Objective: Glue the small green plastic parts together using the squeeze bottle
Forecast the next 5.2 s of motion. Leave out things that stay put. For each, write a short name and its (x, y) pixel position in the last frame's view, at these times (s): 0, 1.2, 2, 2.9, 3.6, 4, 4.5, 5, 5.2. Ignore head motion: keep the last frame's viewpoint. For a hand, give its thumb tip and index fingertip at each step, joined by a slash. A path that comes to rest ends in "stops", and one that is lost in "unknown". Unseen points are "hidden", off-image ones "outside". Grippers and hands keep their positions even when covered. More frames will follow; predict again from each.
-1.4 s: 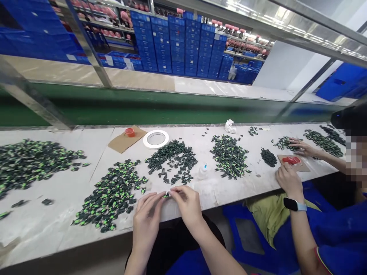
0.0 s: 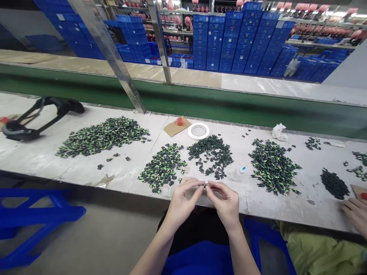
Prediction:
white squeeze bottle with blue nozzle: (239, 173) (239, 173) (241, 175) (231, 183) (223, 181) stops
small black and bright green plastic part: (204, 186) (211, 192) hidden hidden hidden hidden hidden hidden hidden
left hand: (202, 187)/(206, 184) (208, 194)/(212, 190) (183, 164)/(191, 166) (200, 185)/(200, 182) stops
right hand: (207, 188)/(206, 184) (212, 194)/(215, 186) (232, 175)/(239, 172) (234, 179)/(231, 180) (223, 177)/(223, 182) stops

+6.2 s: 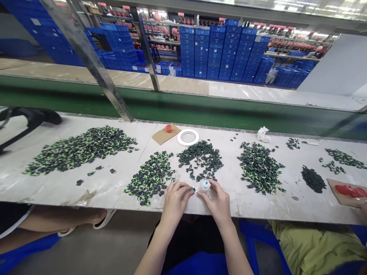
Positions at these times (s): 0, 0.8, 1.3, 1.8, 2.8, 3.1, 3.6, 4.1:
small black and bright green plastic part: (194, 190) (192, 189) (192, 189) (193, 188) (195, 191) (197, 194) (201, 196) hidden
tiny dark green plastic piece: hidden hidden hidden (209, 186) (198, 191) (199, 194) (202, 197) hidden
left hand: (190, 190)/(192, 190) (192, 189)/(193, 187) (194, 189)/(194, 186) (196, 187)/(199, 184) (193, 194)/(198, 191) (194, 196)/(199, 193) (198, 200)/(202, 199) (165, 189)/(173, 187)
right hand: (198, 193)/(204, 180) (218, 164)/(219, 167) unknown

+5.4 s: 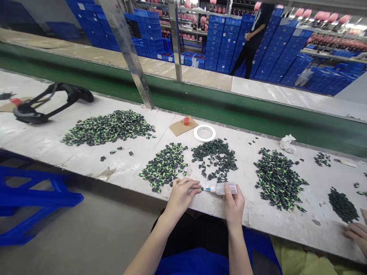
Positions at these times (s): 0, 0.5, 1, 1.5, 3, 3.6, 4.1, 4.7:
white squeeze bottle with blue nozzle: (223, 189) (221, 188) (221, 189) (222, 189) (205, 186) stops
small black and bright green plastic part: (201, 189) (201, 189) (201, 189) (201, 189) (185, 187) (185, 188) (194, 193) (205, 195)
tiny dark green plastic piece: hidden hidden hidden hidden hidden (212, 176) (228, 179) (208, 193)
left hand: (198, 190)/(200, 186) (199, 190)/(200, 187) (199, 190)/(200, 187) (199, 190)/(200, 187) (181, 187)/(185, 187) (180, 189)/(184, 188) (189, 193)/(195, 192) (202, 197)/(208, 194)
right hand: (225, 184)/(224, 191) (224, 184)/(223, 191) (224, 184)/(223, 191) (225, 183)/(225, 191) (199, 189)/(204, 178) (214, 171)/(212, 172) (227, 180)/(227, 179) (211, 195)/(208, 194)

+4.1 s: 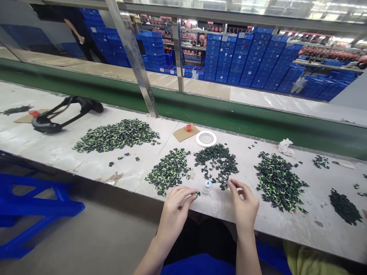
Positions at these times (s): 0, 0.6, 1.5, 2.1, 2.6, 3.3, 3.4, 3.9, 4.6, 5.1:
white squeeze bottle with blue nozzle: (206, 188) (206, 188) (206, 188) (206, 188) (206, 188) (206, 188) (206, 188) (212, 187) (236, 190) (223, 191)
small black and bright green plastic part: (198, 194) (208, 196) (211, 201) (214, 200) (216, 205) hidden hidden hidden hidden hidden
small black and bright green plastic part: hidden hidden hidden hidden hidden (177, 182) (176, 185) (187, 188) (203, 192) (203, 194)
tiny dark green plastic piece: (229, 181) (211, 194) (212, 201) (215, 200) (217, 205) hidden hidden hidden hidden hidden
left hand: (193, 195)/(198, 194) (206, 198)/(211, 195) (208, 202)/(214, 202) (208, 200)/(213, 199) (209, 202)/(219, 207) (177, 185)/(180, 180) (175, 187)/(179, 182) (182, 187)/(189, 187) (202, 194)/(204, 196) (200, 194)/(200, 187)
right hand: (229, 182)/(229, 181) (214, 195)/(211, 195) (213, 204)/(217, 196) (216, 200)/(221, 192) (215, 206)/(219, 198) (229, 192)/(237, 182) (212, 196)/(221, 180) (207, 189)/(212, 182) (241, 189)/(238, 189) (221, 186)/(220, 190)

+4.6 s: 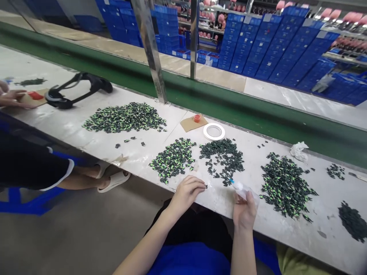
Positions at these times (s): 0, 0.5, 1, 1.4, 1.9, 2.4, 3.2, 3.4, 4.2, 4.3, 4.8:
white squeeze bottle with blue nozzle: (241, 190) (227, 189) (225, 189) (226, 189) (227, 189) (227, 190) (216, 184) (208, 180) stops
small black and bright green plastic part: (206, 186) (206, 188) (205, 188) (205, 188) (206, 189) (205, 188) (200, 187) (191, 184) (196, 189) (200, 193) (213, 192)
tiny dark green plastic piece: hidden hidden hidden hidden hidden hidden hidden hidden (230, 174) (238, 174) (215, 192)
left hand: (204, 188)/(207, 190) (202, 187)/(203, 181) (202, 188)/(203, 179) (202, 188)/(203, 179) (202, 188)/(203, 180) (202, 188)/(203, 179) (196, 186)/(200, 183) (188, 185)/(192, 182) (192, 192)/(196, 189) (197, 194)/(201, 192) (208, 192)/(213, 190)
right hand: (246, 190)/(243, 189) (225, 184)/(224, 187) (224, 183)/(222, 189) (224, 184)/(222, 189) (224, 184)/(222, 189) (224, 183)/(222, 188) (207, 183)/(218, 180) (198, 183)/(206, 174) (233, 171)/(228, 174) (239, 173)/(233, 174) (218, 195)/(213, 191)

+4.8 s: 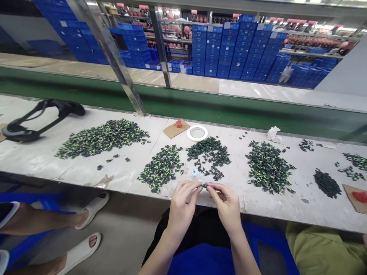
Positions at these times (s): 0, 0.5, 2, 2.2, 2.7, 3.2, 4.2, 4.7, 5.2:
white squeeze bottle with blue nozzle: (195, 176) (195, 176) (195, 176) (195, 176) (195, 175) (211, 178) (214, 179) stops
small black and bright green plastic part: (204, 186) (203, 187) (209, 195) (235, 182) hidden hidden hidden hidden hidden
tiny dark green plastic piece: (206, 186) (204, 187) (210, 195) (236, 181) hidden hidden hidden hidden hidden
left hand: (199, 188)/(204, 185) (201, 189)/(205, 187) (205, 198)/(208, 190) (193, 187)/(192, 176) (182, 174)/(183, 173) (183, 176)/(186, 176) (196, 185)/(196, 184) stops
right hand: (208, 187)/(204, 186) (205, 190)/(203, 190) (212, 198)/(209, 191) (237, 185)/(236, 181) (191, 182)/(198, 170) (206, 183)/(211, 179) (214, 176)/(213, 179) stops

